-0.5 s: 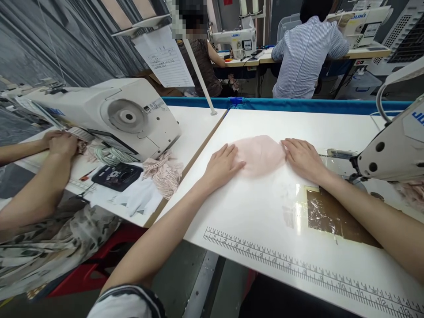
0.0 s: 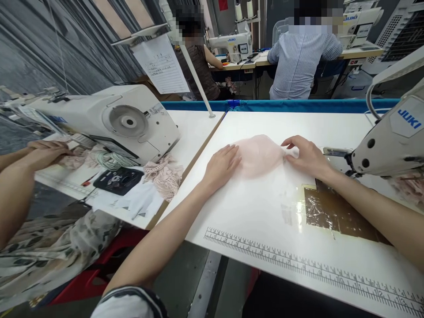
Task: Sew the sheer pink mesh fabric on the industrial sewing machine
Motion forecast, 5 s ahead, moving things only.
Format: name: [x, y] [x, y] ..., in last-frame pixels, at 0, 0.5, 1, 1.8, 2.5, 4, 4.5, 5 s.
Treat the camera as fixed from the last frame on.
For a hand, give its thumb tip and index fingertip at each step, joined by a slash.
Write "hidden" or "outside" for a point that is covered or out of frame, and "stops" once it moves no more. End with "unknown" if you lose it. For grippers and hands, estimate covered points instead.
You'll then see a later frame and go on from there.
left hand: [238, 157]/[238, 148] [240, 157]/[240, 150] [237, 161]/[237, 151] [231, 160]/[239, 150] [234, 157]/[236, 147] [249, 172]/[247, 150] [271, 185]/[292, 181] outside
right hand: [289, 154]/[282, 148] [282, 149]/[279, 156] [288, 151]/[283, 157] [256, 134]/[260, 140] [250, 141]/[252, 141] [305, 179]/[291, 173] outside outside

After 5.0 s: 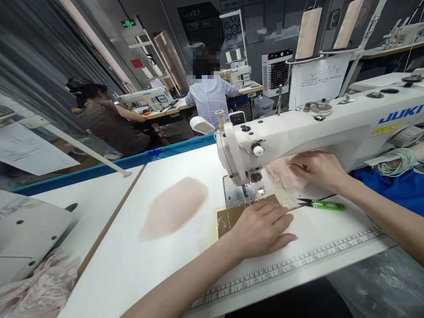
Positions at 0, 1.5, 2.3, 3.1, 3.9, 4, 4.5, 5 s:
sheer pink mesh piece: [289, 172] outside [249, 247] [249, 243] [248, 246] [248, 246] [250, 248] [252, 250]
left hand: [299, 241]/[293, 220] [284, 272]/[276, 279] [247, 214]/[243, 216] [243, 215]/[244, 217] [247, 219]/[247, 216] [246, 218]/[245, 212] [247, 220]/[248, 217] [253, 226]/[253, 228]
right hand: [295, 164]/[293, 167] [300, 255]/[304, 261] [247, 212]/[254, 215] [252, 215]/[246, 215] [263, 223]/[247, 228] [264, 224]/[246, 227] [264, 225]/[248, 229] [258, 225]/[252, 230]

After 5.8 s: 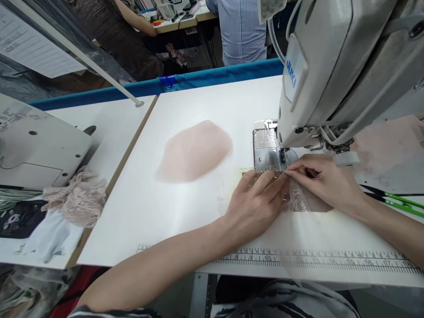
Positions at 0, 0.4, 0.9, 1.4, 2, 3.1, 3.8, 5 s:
sheer pink mesh piece: [297, 212] [294, 202] [294, 198] [294, 194] [294, 191] [297, 187] [295, 187] [287, 182]
left hand: [285, 194]/[288, 183] [287, 190]/[288, 174] [292, 191]/[287, 168] [291, 191]/[287, 169] [290, 186]/[285, 165] [277, 185]/[288, 174] [289, 190]/[277, 199] [275, 185]/[285, 172]
right hand: [289, 170]/[289, 173] [298, 178]/[291, 168] [297, 175]/[291, 160] [298, 173]/[293, 160] [297, 169]/[290, 157] [313, 193]/[299, 191] [310, 190]/[295, 187] [307, 178]/[291, 181]

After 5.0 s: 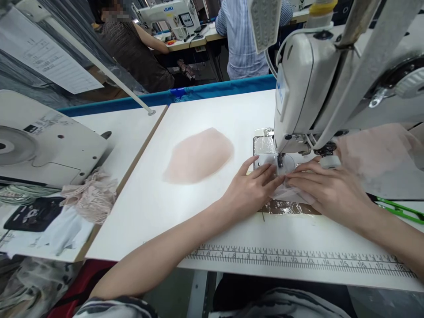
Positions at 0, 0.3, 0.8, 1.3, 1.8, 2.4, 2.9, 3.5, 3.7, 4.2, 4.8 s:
sheer pink mesh piece: [284, 185] [285, 179] [288, 170] [287, 186] [285, 182] [283, 175] [280, 175] [280, 169] [278, 168] stops
left hand: [272, 188]/[283, 176] [270, 180]/[280, 172] [275, 172]/[279, 177] [278, 189]/[284, 187] [276, 195]/[284, 185] [273, 178]/[281, 170] [272, 183]/[280, 178] [272, 177]/[277, 173] [272, 175]/[278, 171] stops
right hand: [302, 181]/[288, 184] [299, 177]/[287, 177] [300, 168]/[294, 179] [296, 186]/[287, 187] [301, 185]/[288, 189] [296, 173]/[286, 174] [293, 182]/[285, 178] [291, 178]/[284, 175] [290, 177]/[285, 175] [292, 175]/[283, 170] [293, 176]/[283, 170]

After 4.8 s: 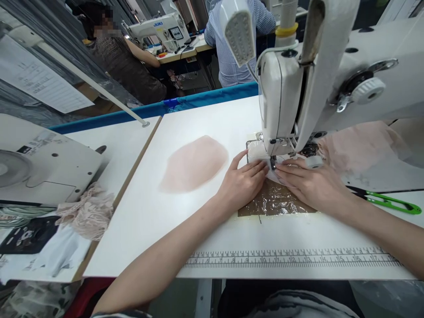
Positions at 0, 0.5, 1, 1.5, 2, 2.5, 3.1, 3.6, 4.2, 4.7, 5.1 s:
sheer pink mesh piece: [272, 168] [272, 167] [269, 173] [271, 179] [276, 186] [277, 185] [277, 184] [278, 183] [278, 181] [280, 174] [283, 168]
left hand: [264, 176]/[271, 171] [267, 177]/[270, 169] [276, 192]/[262, 180] [269, 180]/[267, 179] [278, 190]/[276, 174] [277, 193]/[277, 174] [277, 193]/[277, 174] [277, 193]/[276, 173] [274, 198]/[273, 194] [254, 171]/[270, 175] [272, 174]/[271, 171]
right hand: [286, 177]/[276, 172] [287, 175]/[276, 171] [292, 183]/[275, 180] [276, 199]/[271, 189] [289, 182]/[279, 177] [286, 181]/[272, 168] [286, 181]/[280, 164] [287, 181]/[279, 165] [292, 201]/[283, 188] [293, 177]/[291, 188] [291, 171]/[290, 171]

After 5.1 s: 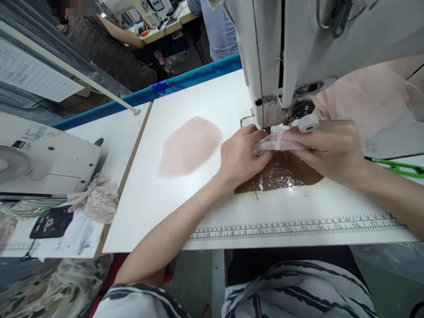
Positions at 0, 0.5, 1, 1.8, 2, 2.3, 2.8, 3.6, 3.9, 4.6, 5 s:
sheer pink mesh piece: [277, 140] [278, 142] [278, 142] [279, 141] [280, 140] [280, 140] [280, 148] [273, 158] [274, 158] [273, 155] [273, 159]
left hand: [267, 149]/[266, 147] [268, 147]/[264, 148] [268, 148]/[265, 149] [267, 148]/[261, 151] [266, 145]/[262, 149] [261, 146]/[261, 150] [265, 153]/[261, 158] [264, 173]/[272, 157] [264, 172]/[272, 157] [265, 165]/[272, 151] [264, 169]/[273, 158]
right hand: [283, 140]/[283, 142] [284, 138]/[283, 148] [282, 141]/[285, 146] [282, 141]/[282, 146] [283, 139]/[280, 145] [286, 138]/[281, 141] [285, 153]/[283, 159] [290, 169]/[279, 174] [290, 169]/[279, 174] [286, 165]/[278, 168] [286, 165]/[277, 167]

